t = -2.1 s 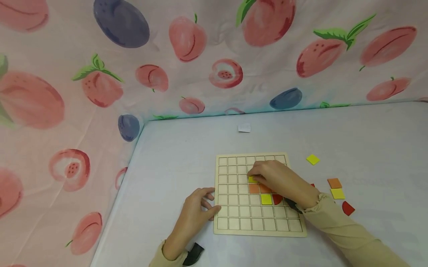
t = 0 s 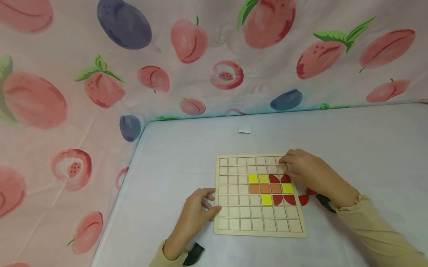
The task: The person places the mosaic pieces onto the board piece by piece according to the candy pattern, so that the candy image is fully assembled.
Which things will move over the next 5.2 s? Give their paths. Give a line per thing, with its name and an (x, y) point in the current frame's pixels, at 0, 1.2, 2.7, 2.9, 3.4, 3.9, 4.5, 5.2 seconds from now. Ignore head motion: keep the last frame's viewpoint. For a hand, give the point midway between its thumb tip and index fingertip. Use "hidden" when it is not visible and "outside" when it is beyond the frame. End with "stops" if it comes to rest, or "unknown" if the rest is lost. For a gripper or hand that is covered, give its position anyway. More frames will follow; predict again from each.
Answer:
yellow square tile: hidden (313, 160) (297, 166) (291, 169) (276, 177) (264, 187) (256, 198) (255, 201)
right hand: (283, 170) (313, 165) (298, 168) (291, 171) (277, 177) (264, 186) (254, 195) (255, 200)

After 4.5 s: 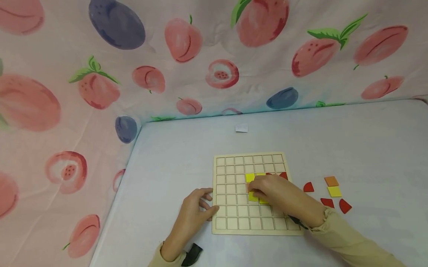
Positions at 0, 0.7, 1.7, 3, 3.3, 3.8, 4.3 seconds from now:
red quarter-circle tile: (308, 188) (308, 188) hidden (307, 187) (305, 188) (296, 182) (277, 178)
right hand: (252, 194) (252, 198) (283, 185) (307, 191) (305, 190) (297, 186) (278, 181)

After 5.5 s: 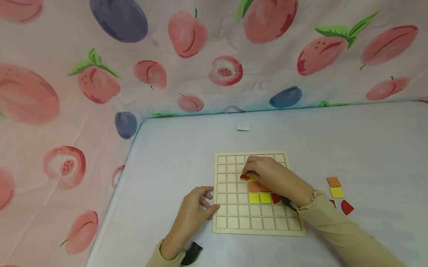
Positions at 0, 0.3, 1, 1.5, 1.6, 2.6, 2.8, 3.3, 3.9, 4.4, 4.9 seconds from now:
red quarter-circle tile: (303, 198) (303, 198) (303, 198) (303, 198) (303, 198) (303, 198) (303, 198) (303, 198) (302, 197) (291, 189) (275, 188)
right hand: (245, 178) (241, 179) (243, 180) (253, 177) (259, 176) (298, 189) (300, 193) (301, 201) (300, 201) (290, 194) (276, 193)

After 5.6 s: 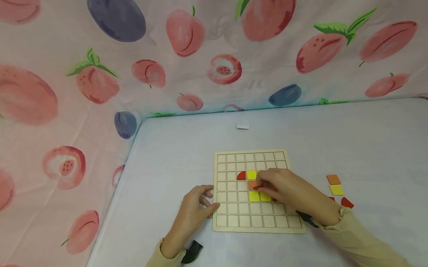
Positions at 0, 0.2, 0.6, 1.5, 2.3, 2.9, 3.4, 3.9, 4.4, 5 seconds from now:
red quarter-circle tile: (257, 187) (253, 187) (245, 191) (242, 196) stops
right hand: (259, 190) (254, 191) (246, 193) (244, 197) (247, 195) (267, 190) (287, 187) (309, 188) (321, 189) (328, 192)

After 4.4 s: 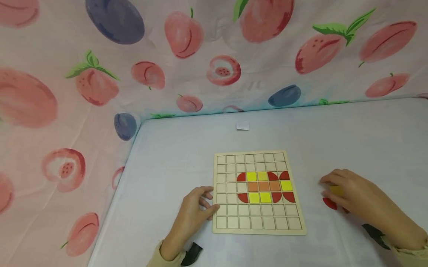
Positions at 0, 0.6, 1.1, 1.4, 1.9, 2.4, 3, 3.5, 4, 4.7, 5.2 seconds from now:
orange square tile: (334, 180) (334, 180) (332, 181) (333, 179) (332, 181) (323, 180) (295, 178) (277, 179) (260, 180) (244, 185) (242, 187)
right hand: (321, 190) (328, 193) (329, 186) (329, 181) (329, 184) (321, 183) (295, 180) (276, 181) (258, 182) (244, 187) (243, 188)

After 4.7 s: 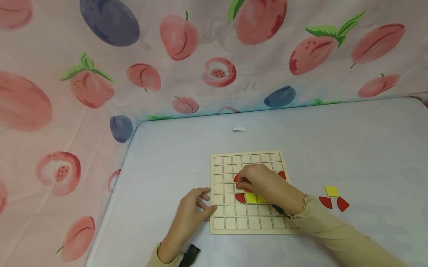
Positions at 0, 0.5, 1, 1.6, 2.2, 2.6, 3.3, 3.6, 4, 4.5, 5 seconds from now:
yellow square tile: (332, 191) (332, 191) (332, 191) (332, 191) (332, 191) (332, 191) (332, 191) (332, 191) (331, 193) (327, 190) (308, 187)
right hand: (240, 187) (240, 188) (239, 186) (254, 189) (278, 188) (299, 190) (326, 197) (330, 197) (330, 197) (326, 194) (306, 190)

